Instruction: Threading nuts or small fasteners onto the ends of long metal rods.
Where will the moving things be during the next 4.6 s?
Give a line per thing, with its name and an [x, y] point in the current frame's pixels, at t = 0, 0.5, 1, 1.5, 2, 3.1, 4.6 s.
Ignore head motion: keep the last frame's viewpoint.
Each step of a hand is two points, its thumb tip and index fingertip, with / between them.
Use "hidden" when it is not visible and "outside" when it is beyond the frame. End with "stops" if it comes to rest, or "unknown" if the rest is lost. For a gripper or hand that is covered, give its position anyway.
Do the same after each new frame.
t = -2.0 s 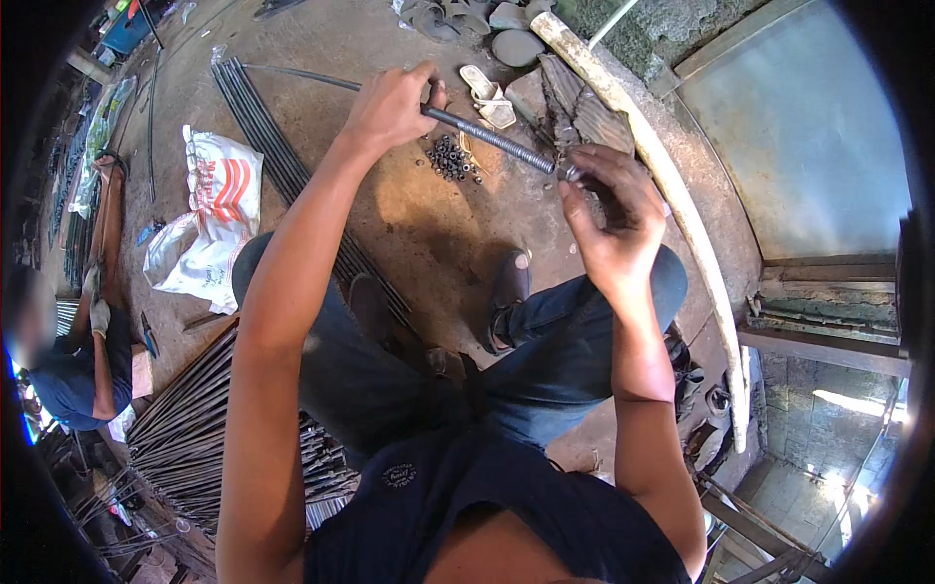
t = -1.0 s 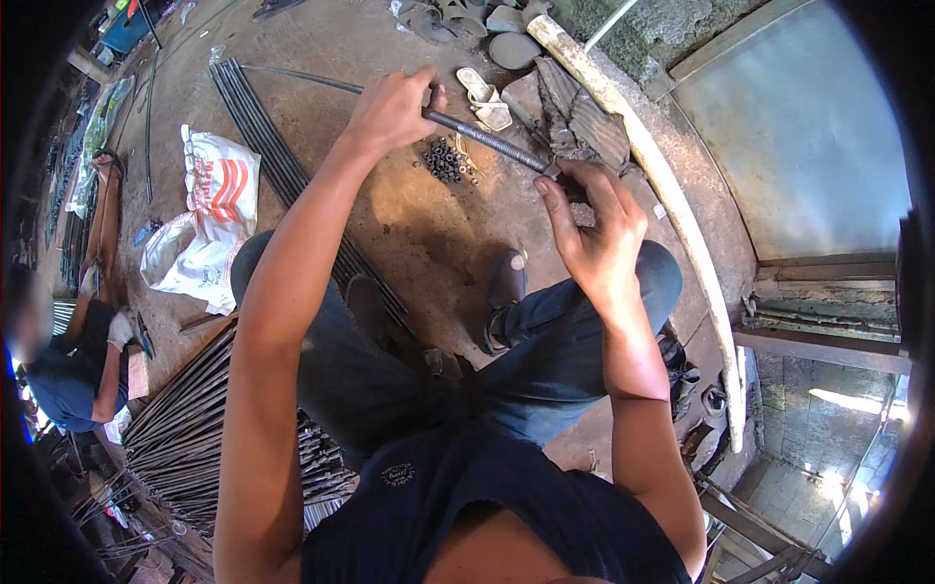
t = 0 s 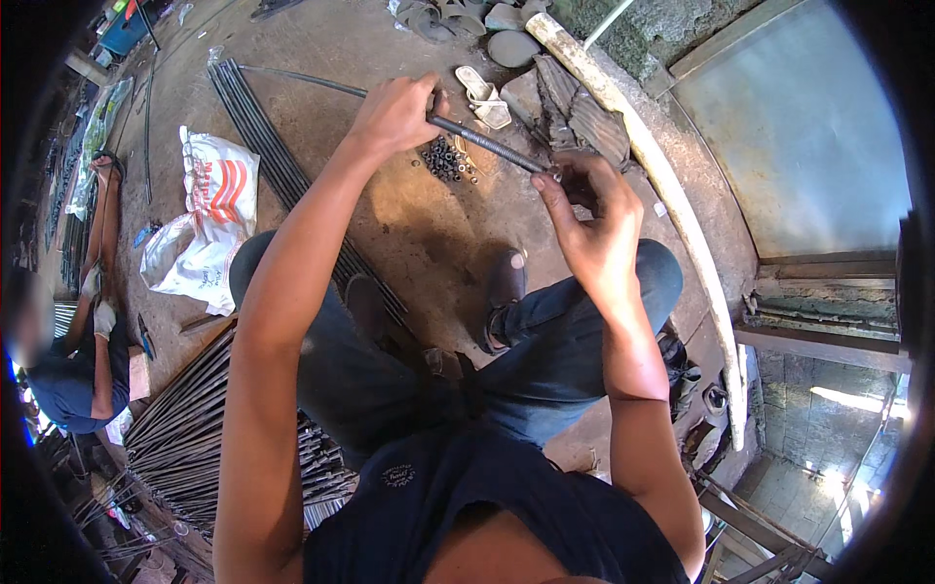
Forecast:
long metal rod with threaded end: [437, 120] [434, 117] [432, 114] [432, 118] [432, 116] [434, 120] [433, 150]
steel hex nut: [551, 175] [551, 174] [550, 172] [547, 175] [548, 173] [542, 179] [526, 207]
left hand: [437, 99]/[432, 87] [436, 96]/[430, 82] [434, 93]/[428, 79] [433, 96]/[428, 81] [436, 95]/[429, 80] [435, 99]/[428, 88] [431, 134]/[423, 128]
right hand: [541, 181]/[557, 167] [551, 184]/[560, 164] [542, 185]/[557, 169] [532, 199]/[557, 192] [546, 191]/[562, 168] [534, 190]/[548, 162] [514, 213]/[541, 200]

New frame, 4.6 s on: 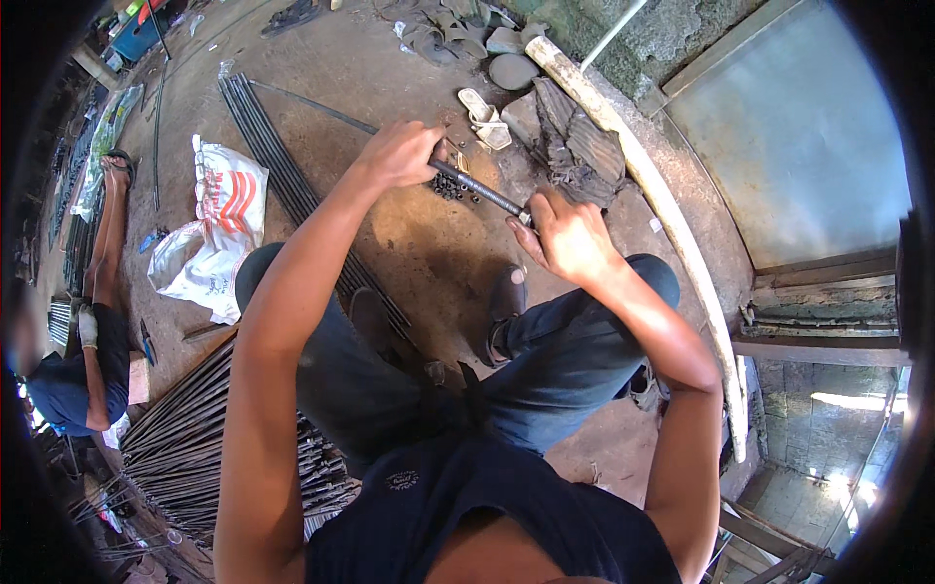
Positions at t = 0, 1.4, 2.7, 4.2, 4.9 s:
steel hex nut: [526, 218] [534, 206] [539, 203] [536, 211] [543, 212]
left hand: [437, 151]/[430, 146] [435, 150]/[440, 127] [440, 149]/[440, 133] stops
right hand: [515, 223]/[540, 211] [523, 212]/[540, 196] [532, 225]/[548, 189] [528, 214]/[539, 228] [545, 201]/[543, 203]

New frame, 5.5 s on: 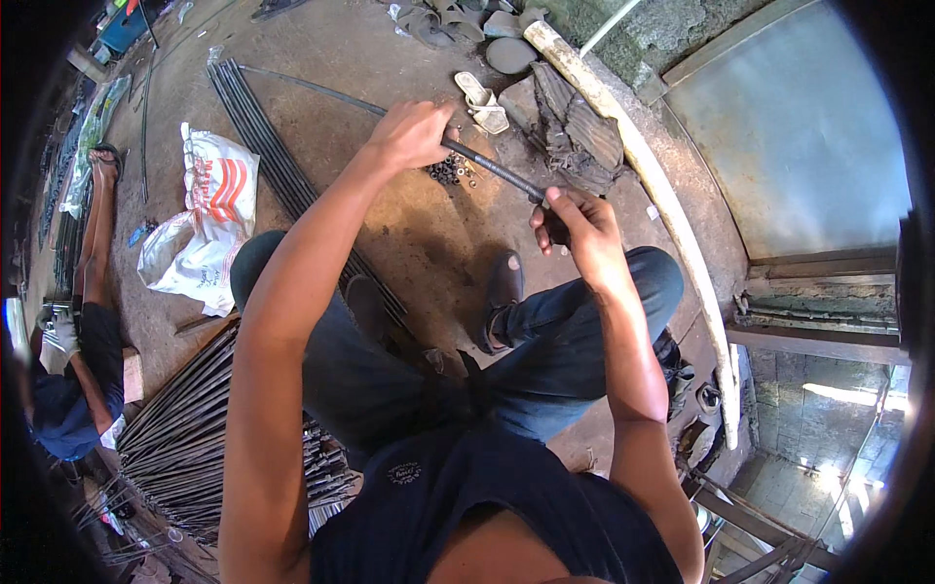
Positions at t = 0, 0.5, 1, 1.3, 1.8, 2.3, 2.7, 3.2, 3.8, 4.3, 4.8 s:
long metal rod with threaded end: [450, 143] [452, 142] [452, 141] [451, 145] [452, 146] [453, 146] [453, 150] [429, 139] [432, 167] [432, 168] [406, 185]
left hand: [446, 133]/[445, 119] [441, 138]/[445, 121] [445, 130]/[444, 113] [445, 140]/[446, 121] [445, 139]/[445, 124] [445, 141]/[446, 126] [445, 142]/[445, 124] [399, 134]/[392, 104] [402, 148]/[452, 134] [399, 148]/[445, 138] [407, 172]/[442, 181]
right hand: [552, 194]/[541, 216] [543, 209]/[547, 192] [548, 207]/[551, 189] [545, 204]/[552, 189] [542, 208]/[559, 195] [551, 215]/[554, 207] [547, 209]/[537, 210] [540, 215]/[534, 206] [542, 256]/[537, 241] [522, 243]/[525, 241] [500, 265]/[502, 282]

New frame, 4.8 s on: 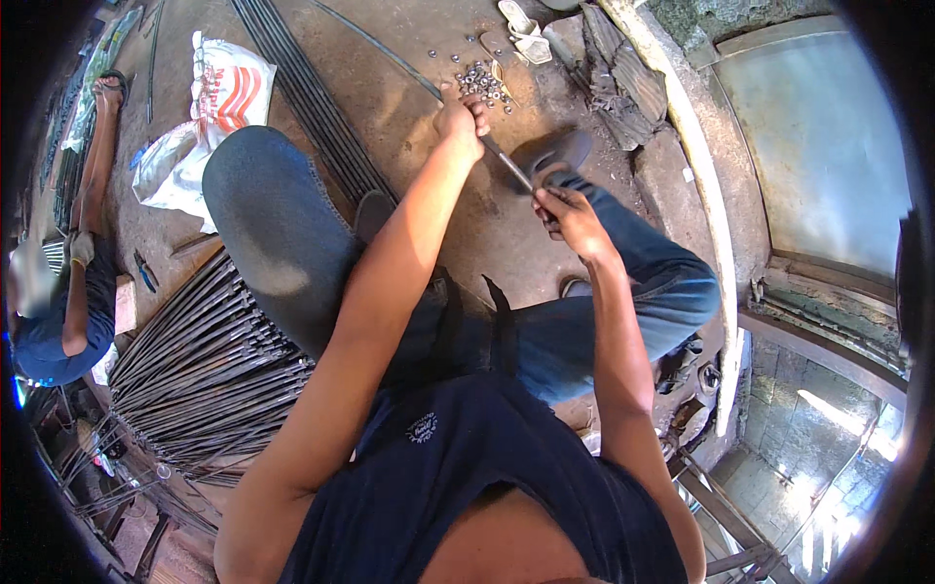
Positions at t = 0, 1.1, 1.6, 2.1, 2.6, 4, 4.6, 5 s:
long metal rod with threaded end: [438, 95] [375, 58] [365, 56] [368, 33] [454, 25] [501, 42] [509, 52] [509, 52]
steel hex nut: hidden hidden hidden hidden [603, 138] [644, 140] [634, 149] [638, 150]
left hand: [439, 84]/[478, 98] [372, 59]/[391, 61] [356, 55]/[379, 47] [357, 24]/[372, 14] [432, 4]/outside outside [458, 4]/outside [459, 4]/outside
right hand: [536, 192]/[535, 211] [464, 131]/[457, 134] [463, 103]/[471, 95] [464, 85]/[462, 82] [591, 147]/[604, 124] [630, 154]/[654, 142] [647, 137]/[633, 170] [633, 148]/[627, 170]

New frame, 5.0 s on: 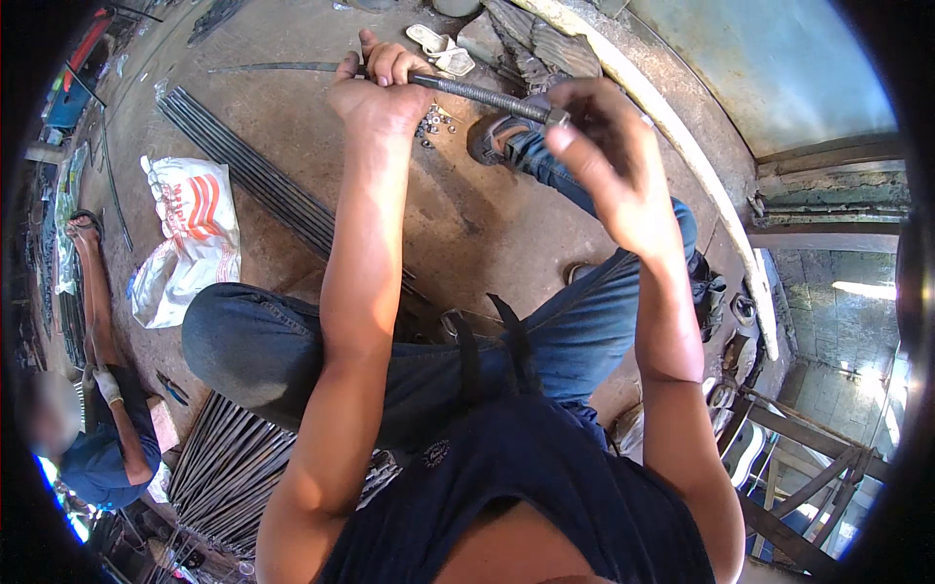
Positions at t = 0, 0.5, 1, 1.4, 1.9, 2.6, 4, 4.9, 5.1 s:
long metal rod with threaded end: [415, 77] [414, 79] [414, 79] [423, 81] [431, 89] [435, 90] stops
steel hex nut: [557, 120] [551, 121] [548, 120] [553, 124] [552, 132] [553, 132] [550, 136] [537, 128] [539, 129]
left hand: [353, 53]/[363, 34] [352, 53]/[364, 35] [353, 53]/[363, 35] [357, 55]/[373, 35] [370, 61]/[387, 42] [372, 64]/[393, 41] [381, 66]/[401, 47] stops
right hand: [548, 120]/[556, 144] [544, 145]/[563, 111] [537, 149]/[550, 104] [538, 137]/[560, 115] [539, 140]/[562, 122] [538, 144]/[562, 127] [535, 147]/[558, 123] [540, 149]/[549, 94] [535, 140]/[546, 84]

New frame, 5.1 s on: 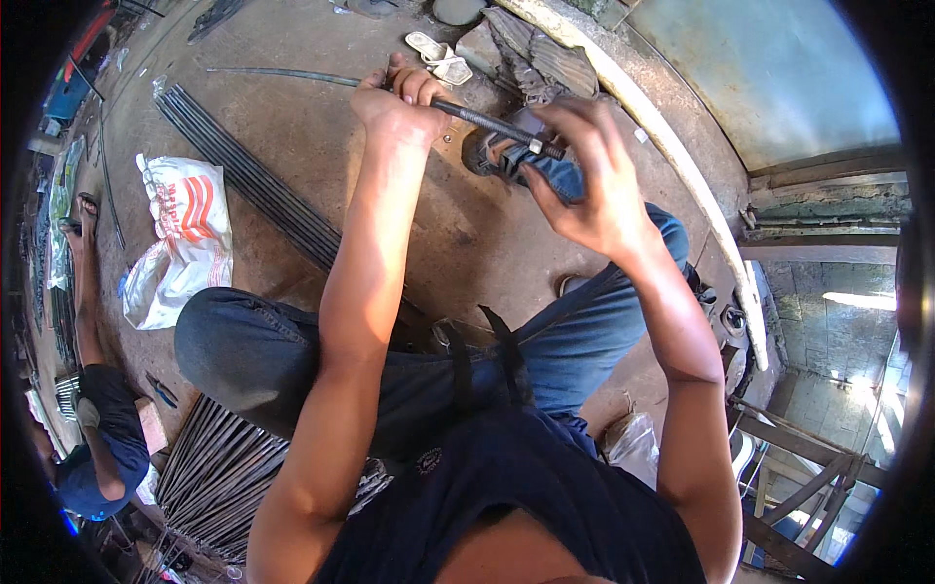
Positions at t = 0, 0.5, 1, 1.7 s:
steel hex nut: [536, 145] [535, 144] [528, 142] [519, 138]

